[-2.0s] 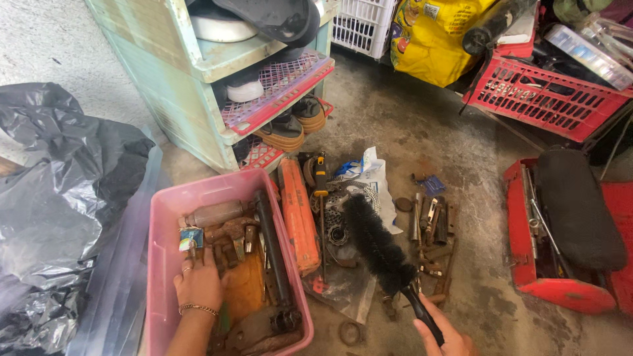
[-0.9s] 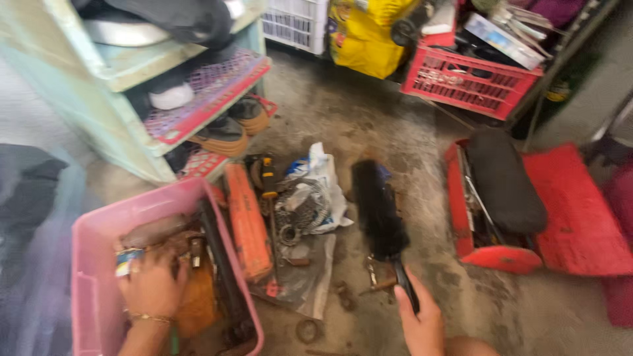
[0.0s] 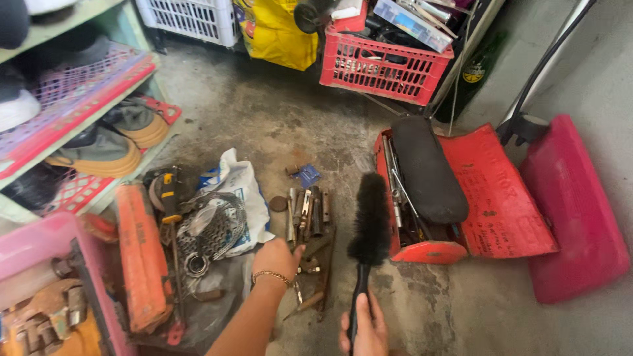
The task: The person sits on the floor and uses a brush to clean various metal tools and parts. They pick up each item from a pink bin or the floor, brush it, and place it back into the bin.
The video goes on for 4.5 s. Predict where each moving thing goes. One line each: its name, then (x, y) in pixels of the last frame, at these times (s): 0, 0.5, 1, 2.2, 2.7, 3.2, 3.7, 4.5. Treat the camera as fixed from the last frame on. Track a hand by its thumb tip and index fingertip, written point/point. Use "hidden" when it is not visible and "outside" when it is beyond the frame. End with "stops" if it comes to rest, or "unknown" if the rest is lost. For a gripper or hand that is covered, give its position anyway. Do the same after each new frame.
black bristle brush: (369, 237) (320, 229) (250, 283) (220, 299) (343, 235) (332, 240) (311, 242) (249, 281)
thin rusty metal rod: hidden (268, 225) (161, 315) hidden (166, 291) (199, 312) (215, 300) (186, 303)
left hand: (303, 249)/(282, 253) (253, 257)/(257, 271) (153, 322)/(173, 325) (143, 312)/(151, 347) (160, 318)/(179, 329) (194, 337)/(188, 328) (206, 283)/(205, 282) (174, 308)/(181, 323)
right hand: (362, 294)/(360, 285) (336, 305)/(342, 279) (305, 354)/(306, 316) outside/(286, 331) (344, 307)/(345, 295) (338, 310)/(336, 303) (325, 312)/(324, 300) (296, 337)/(307, 320)

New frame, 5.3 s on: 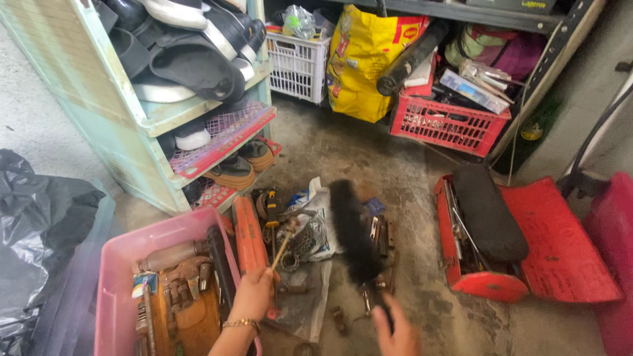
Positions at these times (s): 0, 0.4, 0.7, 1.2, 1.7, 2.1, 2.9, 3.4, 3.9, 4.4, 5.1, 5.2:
black bristle brush: (358, 247) (332, 258) (315, 271) (367, 254) (349, 258) (351, 254) (428, 246) (409, 255) (408, 248) (349, 260) (320, 278) (351, 264)
thin rusty metal rod: (281, 251) (287, 259) (254, 270) (198, 290) (143, 309) (152, 296) (163, 314) stops
silver tube socket wrench: (362, 231) (362, 231) (362, 231) (362, 231) (362, 231) (362, 231) (362, 231) (364, 227) (355, 244) (288, 240) (286, 305) (296, 291)
left hand: (271, 271)/(279, 281) (283, 270)/(287, 277) (281, 266)/(277, 263) (196, 293)/(189, 297) (172, 336)/(157, 327) (170, 332)/(159, 329) (344, 254)/(337, 248) (372, 248)/(356, 241) (355, 233)/(358, 244) (292, 266)/(297, 272) (277, 304)/(288, 314) (278, 307)/(290, 315)
right hand: (378, 309)/(387, 294) (369, 312)/(373, 300) (357, 322)/(364, 303) (382, 302)/(388, 293) (373, 305)/(378, 293) (377, 303)/(382, 293) (432, 291)/(417, 295) (416, 310)/(402, 309) (412, 297)/(401, 300) (390, 317)/(393, 304) (364, 335)/(368, 307) (381, 316)/(387, 304)

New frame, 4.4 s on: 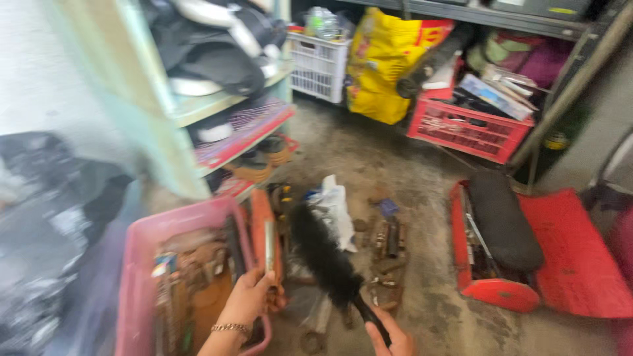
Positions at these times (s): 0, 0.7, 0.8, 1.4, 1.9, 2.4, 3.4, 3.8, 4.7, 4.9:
black bristle brush: (331, 267) (301, 287) (333, 271) (302, 285) (291, 289) (309, 280) (267, 314) (304, 279) (273, 295) (312, 271)
silver tube socket wrench: (269, 249) (266, 315) (275, 301) (266, 309) (262, 306) (241, 286) (225, 319) (243, 290) (230, 303) (247, 285)
left hand: (273, 276)/(278, 281) (257, 314)/(269, 324) (258, 318)/(270, 325) (255, 315)/(267, 318) (267, 317)/(272, 316) (257, 306)/(251, 298) (222, 307)/(227, 324) (218, 303)/(228, 319) (230, 305)/(232, 294) (230, 306)/(235, 295)
right hand: (371, 323)/(375, 309) (345, 342)/(348, 314) (362, 323)/(369, 310) (344, 339)/(349, 321) (334, 345)/(336, 316) (344, 330)/(347, 317) outside/(319, 330) (340, 333)/(345, 308) (321, 348)/(320, 319) (342, 324)/(348, 303)

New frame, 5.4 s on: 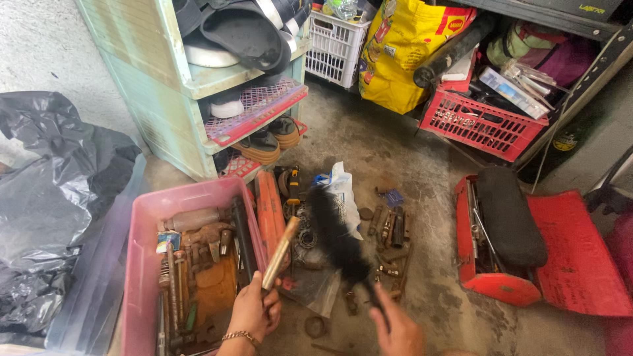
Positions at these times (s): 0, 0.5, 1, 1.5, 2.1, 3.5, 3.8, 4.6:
black bristle brush: (343, 247) (301, 276) (328, 257) (347, 259) stops
silver tube socket wrench: (280, 253) (286, 248) (289, 269) (216, 257) (236, 253) (230, 261) (230, 261) (238, 256)
left hand: (257, 271)/(276, 284) (275, 280)/(280, 279) (275, 281)/(285, 286) (226, 282)/(225, 286) (241, 269)/(230, 274) (222, 307)/(213, 307) (198, 324)/(196, 318) (242, 275)/(230, 275)
right hand: (371, 308)/(378, 283) (356, 330)/(357, 304) (363, 309)/(365, 285) (375, 306)/(380, 286) (375, 307)/(379, 290) (371, 302)/(376, 290) stops

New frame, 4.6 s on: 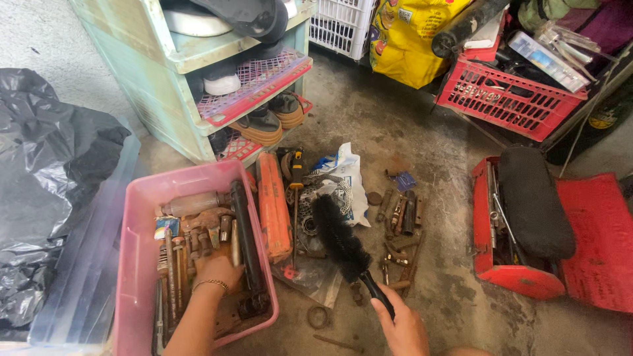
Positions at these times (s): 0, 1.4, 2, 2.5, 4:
black bristle brush: (346, 249) (473, 229) (446, 236) (423, 217) (306, 300)
dark metal pipe: (408, 214) (408, 214) (410, 208) (371, 228) (253, 274)
left hand: (239, 266)/(227, 266) (385, 211)/(375, 206) (404, 222)/(399, 221) (353, 236)/(358, 247) (260, 282)/(253, 265)
right hand: (375, 298)/(380, 285) (474, 277)/(458, 277) (444, 287)/(431, 284) (444, 281)/(450, 265) outside/(369, 323)

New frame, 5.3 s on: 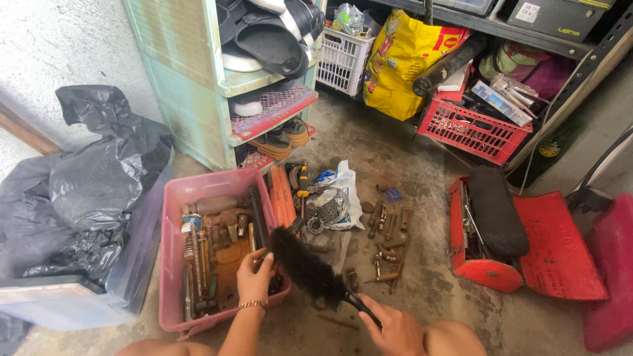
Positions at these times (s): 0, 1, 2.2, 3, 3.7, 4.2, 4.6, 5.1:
black bristle brush: (313, 272) (334, 252) (319, 262) (314, 261) (344, 233) (298, 258) (326, 233) (305, 198)
dark metal pipe: (262, 257) (282, 243) (271, 252) (268, 244) (277, 227) (256, 245) (283, 239) (281, 236)
left hand: (270, 256)/(267, 251) (279, 260)/(271, 248) (276, 258)/(270, 248) (279, 249)/(271, 239) (263, 245)/(267, 254) (267, 247)/(262, 241) stops
right hand: (364, 315)/(361, 292) (374, 302)/(377, 287) (366, 304)/(365, 283) (358, 300)/(358, 281) (370, 289)/(378, 269) (348, 309)/(347, 282) (357, 284)/(361, 261) (336, 255)/(342, 234)

